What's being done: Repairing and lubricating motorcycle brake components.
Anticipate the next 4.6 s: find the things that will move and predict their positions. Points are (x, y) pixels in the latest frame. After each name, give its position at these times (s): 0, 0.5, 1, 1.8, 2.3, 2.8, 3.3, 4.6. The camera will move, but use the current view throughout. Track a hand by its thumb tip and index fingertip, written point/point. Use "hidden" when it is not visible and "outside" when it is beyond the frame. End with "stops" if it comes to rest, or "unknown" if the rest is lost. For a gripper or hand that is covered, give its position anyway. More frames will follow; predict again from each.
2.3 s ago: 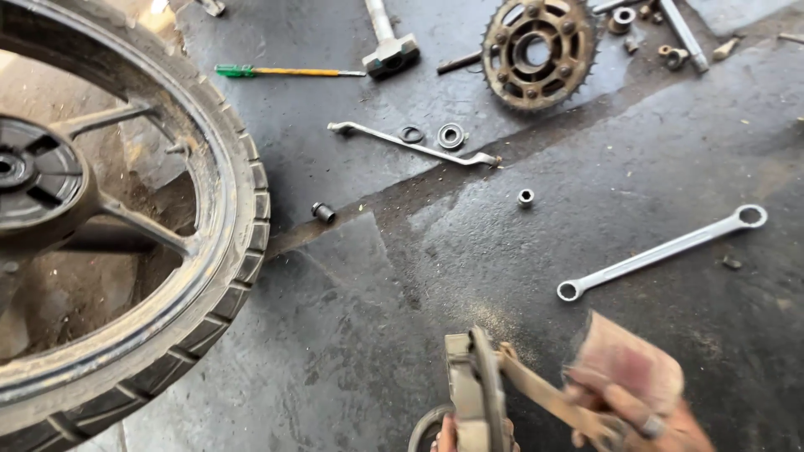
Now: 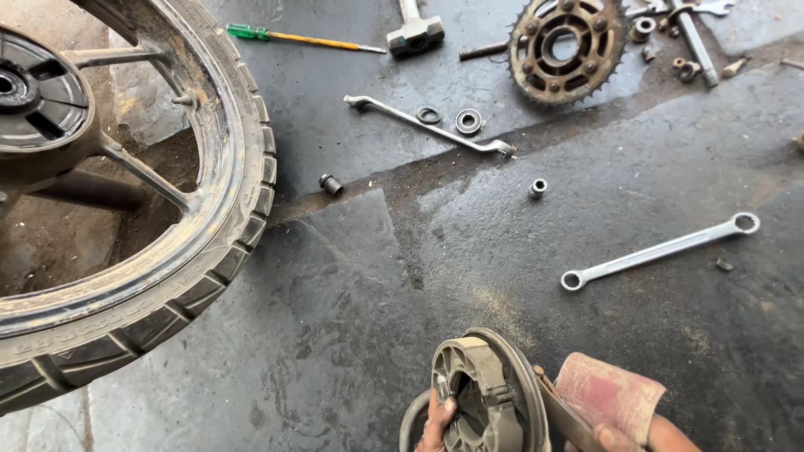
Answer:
drum brake plate with shoes and lever: hidden (488, 383) (531, 388) (545, 378) (538, 393) (533, 404) (487, 354) (493, 282)
reddish piece of sandpaper: hidden hidden (634, 367) (655, 369) (658, 379) (661, 385) (602, 356) (625, 348)

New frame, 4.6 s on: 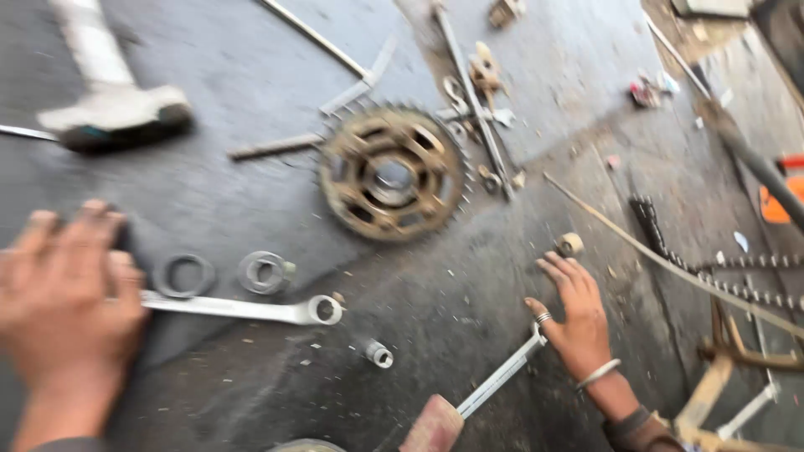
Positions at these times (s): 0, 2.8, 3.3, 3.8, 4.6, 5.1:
drum brake plate with shoes and lever: (305, 447) (305, 447) (305, 447) (305, 447) outside outside
white and blue grease pouch with red spout: (652, 89) (652, 89) (540, 136) (504, 177) (448, 337) (443, 339)
offset chrome ring spanner: (207, 305) hidden (209, 280) stops
right hand: (529, 307)/(544, 268) (630, 139)/(622, 142) (546, 166)/(549, 165) (507, 206)/(510, 202) (450, 388)/(458, 365) (435, 388)/(435, 356)

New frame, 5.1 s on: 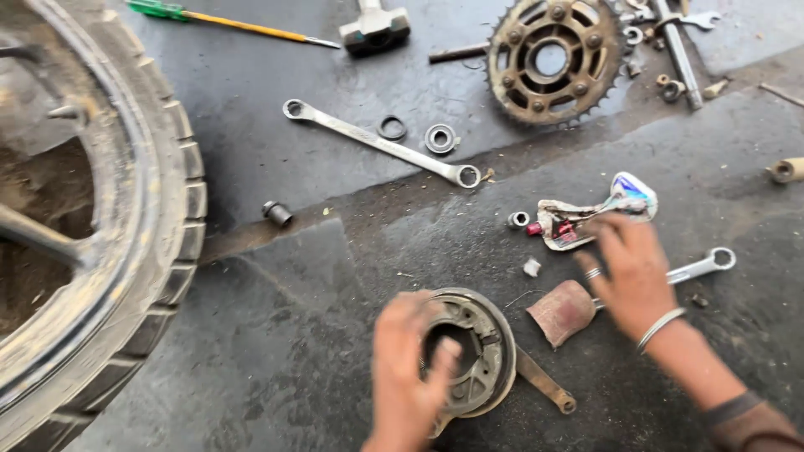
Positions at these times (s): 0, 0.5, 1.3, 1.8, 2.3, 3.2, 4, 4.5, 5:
drum brake plate with shoes and lever: (462, 353) (469, 330) stops
white and blue grease pouch with red spout: (595, 213) (624, 205) (546, 403) (545, 425) (595, 399) (571, 395) (579, 407) (590, 385) (577, 386)
right hand: (575, 263)/(582, 228) (618, 224)/(628, 186) (555, 396)/(553, 372) (552, 399)/(554, 371) (603, 375)/(601, 354) (580, 412)/(563, 400) (592, 427)/(574, 404) (612, 403)/(590, 361) (602, 433)/(585, 381)

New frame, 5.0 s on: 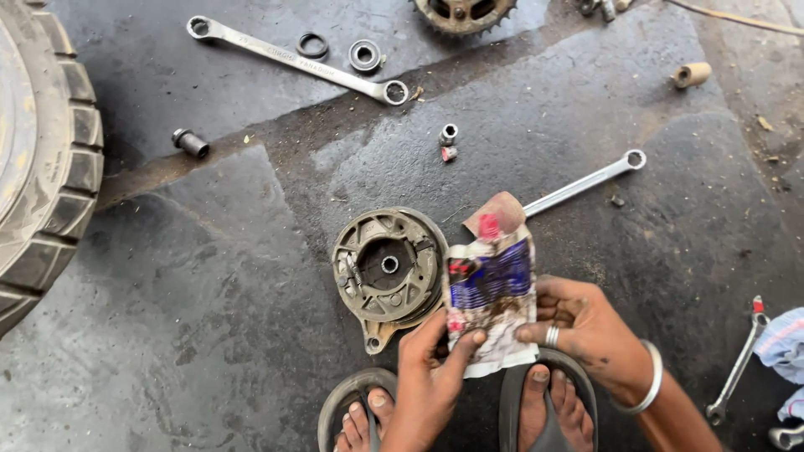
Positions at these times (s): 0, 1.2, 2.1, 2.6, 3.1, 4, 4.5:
white and blue grease pouch with red spout: (491, 299) (503, 343) (502, 363) (498, 363) (501, 365) (498, 375) (324, 206)
left hand: (483, 335)/(479, 319) (487, 339)/(482, 326) (499, 356)/(500, 322) (493, 344)/(491, 324) (496, 347)/(493, 331) (495, 345)/(492, 336) (321, 168)/(319, 157)
right hand: (519, 340)/(504, 299) (511, 350)/(504, 317) (510, 351)/(510, 341) (502, 348)/(505, 341) (522, 367)/(516, 301) (521, 377)/(503, 319) (562, 347)/(534, 277)

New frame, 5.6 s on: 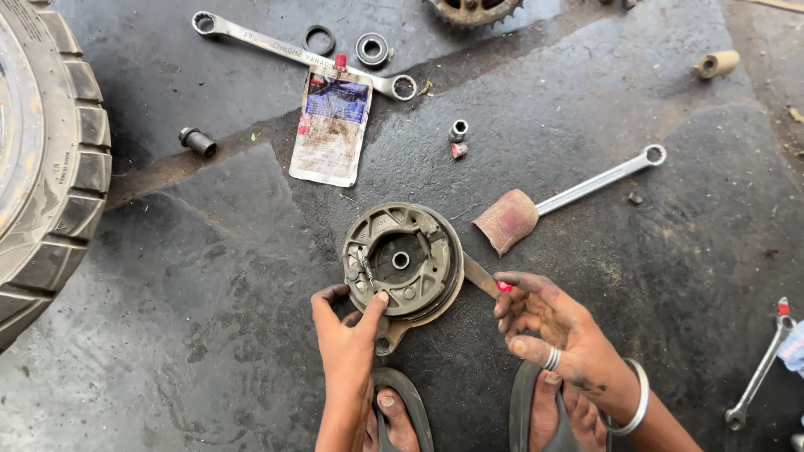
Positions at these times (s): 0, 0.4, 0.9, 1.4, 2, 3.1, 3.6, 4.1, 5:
drum brake plate with shoes and lever: (401, 261) (387, 299) (421, 302) (418, 296) stops
left hand: (380, 296)/(347, 288) (370, 317)/(324, 295) (434, 325)/(386, 300) (423, 320)/(388, 303) stops
right hand: (515, 342)/(501, 281) (517, 366)/(508, 313) (498, 358)/(476, 268) (514, 318)/(451, 275) (509, 316)/(456, 281) (510, 303)/(457, 286) (486, 310)/(441, 280) (487, 300)/(458, 261) (483, 304)/(430, 273)

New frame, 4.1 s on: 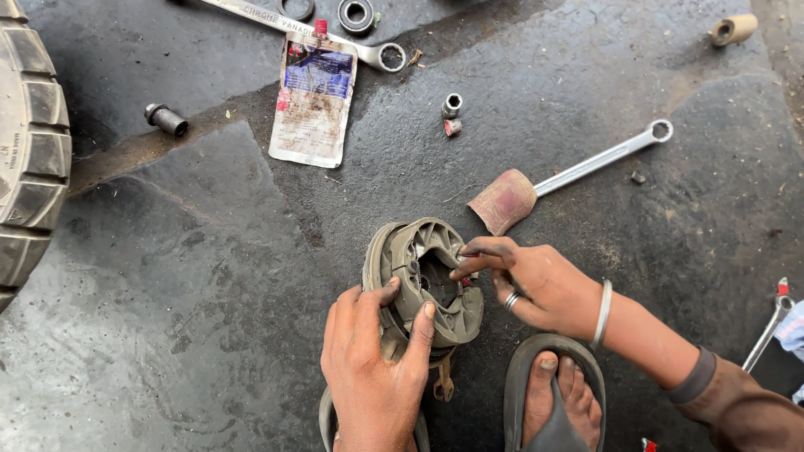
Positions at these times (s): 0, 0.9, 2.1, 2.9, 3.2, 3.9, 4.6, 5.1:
right hand: (497, 288)/(467, 247) (492, 292)/(437, 259) (501, 297)/(459, 243) (489, 291)/(439, 249) (477, 286)/(427, 245) (492, 283)/(440, 244) (486, 285)/(446, 252) (483, 292)/(428, 258)

